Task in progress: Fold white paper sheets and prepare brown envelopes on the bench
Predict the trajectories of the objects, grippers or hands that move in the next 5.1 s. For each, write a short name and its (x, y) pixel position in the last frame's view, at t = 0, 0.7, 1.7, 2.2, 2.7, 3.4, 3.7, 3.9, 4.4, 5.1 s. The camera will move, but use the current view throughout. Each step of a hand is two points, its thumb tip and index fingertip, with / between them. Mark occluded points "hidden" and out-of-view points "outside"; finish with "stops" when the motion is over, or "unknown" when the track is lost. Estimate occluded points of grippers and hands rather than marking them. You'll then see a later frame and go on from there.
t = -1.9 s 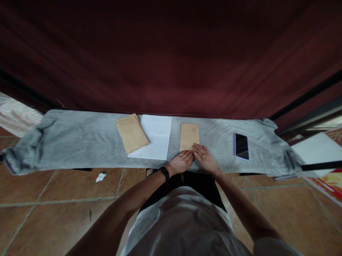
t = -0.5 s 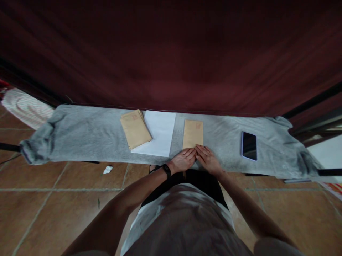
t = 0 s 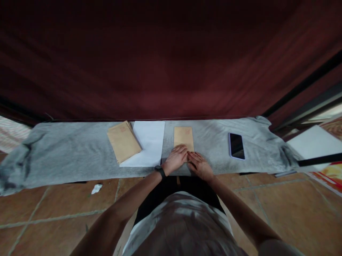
left hand: (187, 155)/(189, 151) (188, 146)/(191, 140) (180, 161)/(183, 158) (186, 172)/(187, 160) (178, 172)/(179, 160) (188, 148)/(186, 140) (188, 139)/(188, 132) (188, 139)/(190, 131) (187, 159)/(188, 150) (181, 175)/(180, 161)
right hand: (189, 164)/(185, 157) (189, 164)/(185, 156) (185, 170)/(181, 161) (190, 171)/(187, 161) (183, 172)/(182, 162) (187, 171)/(185, 162) (187, 170)/(185, 162) (188, 171)/(185, 162) (187, 171)/(185, 162) (193, 170)/(191, 161)

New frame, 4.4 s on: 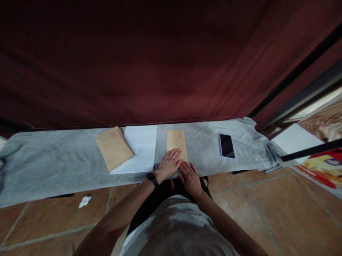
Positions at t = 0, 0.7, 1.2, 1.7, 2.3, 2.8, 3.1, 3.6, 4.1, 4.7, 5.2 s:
left hand: (180, 162)/(181, 153) (174, 178)/(173, 164) (172, 175)/(172, 164) (170, 159)/(166, 150) (181, 161)/(177, 155) (169, 163)/(168, 152) (172, 161)/(172, 154) (181, 142)/(182, 134) (183, 149)/(186, 142) (181, 175)/(181, 161) (174, 171)/(178, 164)
right hand: (181, 174)/(178, 165) (186, 173)/(184, 164) (179, 175)/(178, 165) (178, 168)/(176, 163) (186, 158)/(187, 160) (183, 167)/(180, 163) (179, 173)/(178, 163) (179, 172)/(177, 162) (179, 172)/(177, 162) (182, 173)/(178, 164) (185, 170)/(184, 160)

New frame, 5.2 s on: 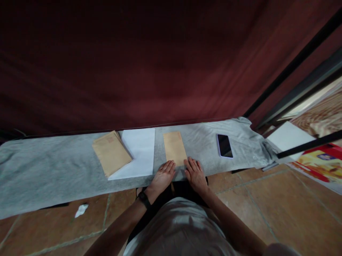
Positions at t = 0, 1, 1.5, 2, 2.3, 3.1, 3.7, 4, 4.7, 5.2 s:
brown envelope: (175, 148) (174, 149) (173, 149) (173, 150) (173, 149) (173, 148) (195, 137) (201, 139) stops
left hand: (174, 173)/(177, 166) (166, 171)/(173, 165) (177, 159)/(178, 152) (180, 145)/(179, 138) (177, 162)/(178, 153) (175, 177)/(172, 163) (174, 176)/(173, 163) stops
right hand: (185, 171)/(183, 162) (183, 171)/(181, 162) (178, 173)/(176, 164) (178, 173)/(174, 165) (178, 174)/(175, 166) (184, 163)/(182, 157) (203, 148)/(204, 143) (212, 150)/(211, 145) (201, 154)/(201, 146) (195, 159)/(197, 150)

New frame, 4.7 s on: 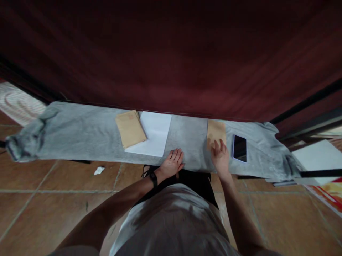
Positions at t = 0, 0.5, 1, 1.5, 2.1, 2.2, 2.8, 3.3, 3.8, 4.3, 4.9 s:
white paper sheet: (151, 133) (151, 133) (151, 133) (152, 134) (185, 142) (191, 140) (187, 140) stops
left hand: (183, 165)/(183, 154) (183, 165)/(183, 154) (167, 150)/(162, 143) (163, 151)/(165, 149) (190, 150)/(191, 145) (181, 144)/(182, 138) (167, 139)/(171, 132) (184, 148)/(185, 139) (183, 153)/(184, 142) (181, 163)/(179, 150) (174, 163)/(180, 154)
right hand: (213, 149)/(215, 142) (206, 153)/(209, 145) (206, 153)/(208, 145) (206, 153)/(208, 145) (200, 147)/(197, 147) (204, 147)/(201, 147) (200, 146)/(199, 140) (189, 148)/(190, 140) (192, 150)/(196, 142) (195, 155)/(199, 146) (193, 167)/(192, 155)

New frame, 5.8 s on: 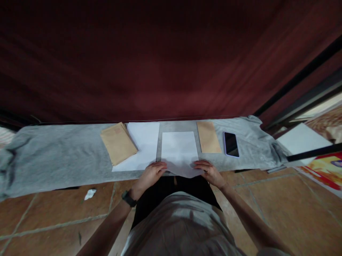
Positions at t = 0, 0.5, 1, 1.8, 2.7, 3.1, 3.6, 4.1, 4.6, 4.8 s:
white paper sheet: (179, 152) (180, 145) stops
left hand: (164, 171)/(168, 169) (166, 152)/(164, 156) (164, 148)/(163, 150) (164, 143)/(162, 143) (175, 148)/(175, 140) (174, 147)/(170, 139) (182, 141)/(178, 133) (176, 149)/(173, 140) stops
right hand: (199, 170)/(194, 168) (196, 150)/(196, 152) (194, 145)/(195, 140) (183, 144)/(183, 137) (174, 144)/(174, 137) (184, 144)/(187, 136) (185, 144)/(187, 136) (185, 144)/(187, 136) (177, 148)/(177, 140) (182, 149)/(183, 140)

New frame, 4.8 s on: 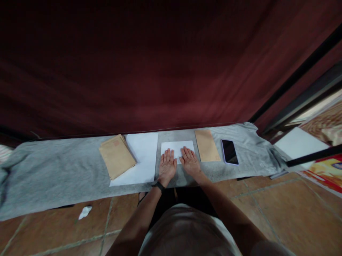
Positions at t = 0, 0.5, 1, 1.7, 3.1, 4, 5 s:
left hand: (175, 160)/(172, 151) (178, 158)/(175, 150) (173, 151)/(169, 144) (175, 166)/(175, 156) (176, 166)/(175, 155) (181, 157)/(178, 149) (173, 156)/(170, 148)
right hand: (181, 158)/(182, 150) (184, 160)/(186, 150) (184, 160)/(186, 150) (177, 158)/(177, 150) (183, 158)/(185, 149) (185, 168)/(186, 158) (185, 168)/(187, 158)

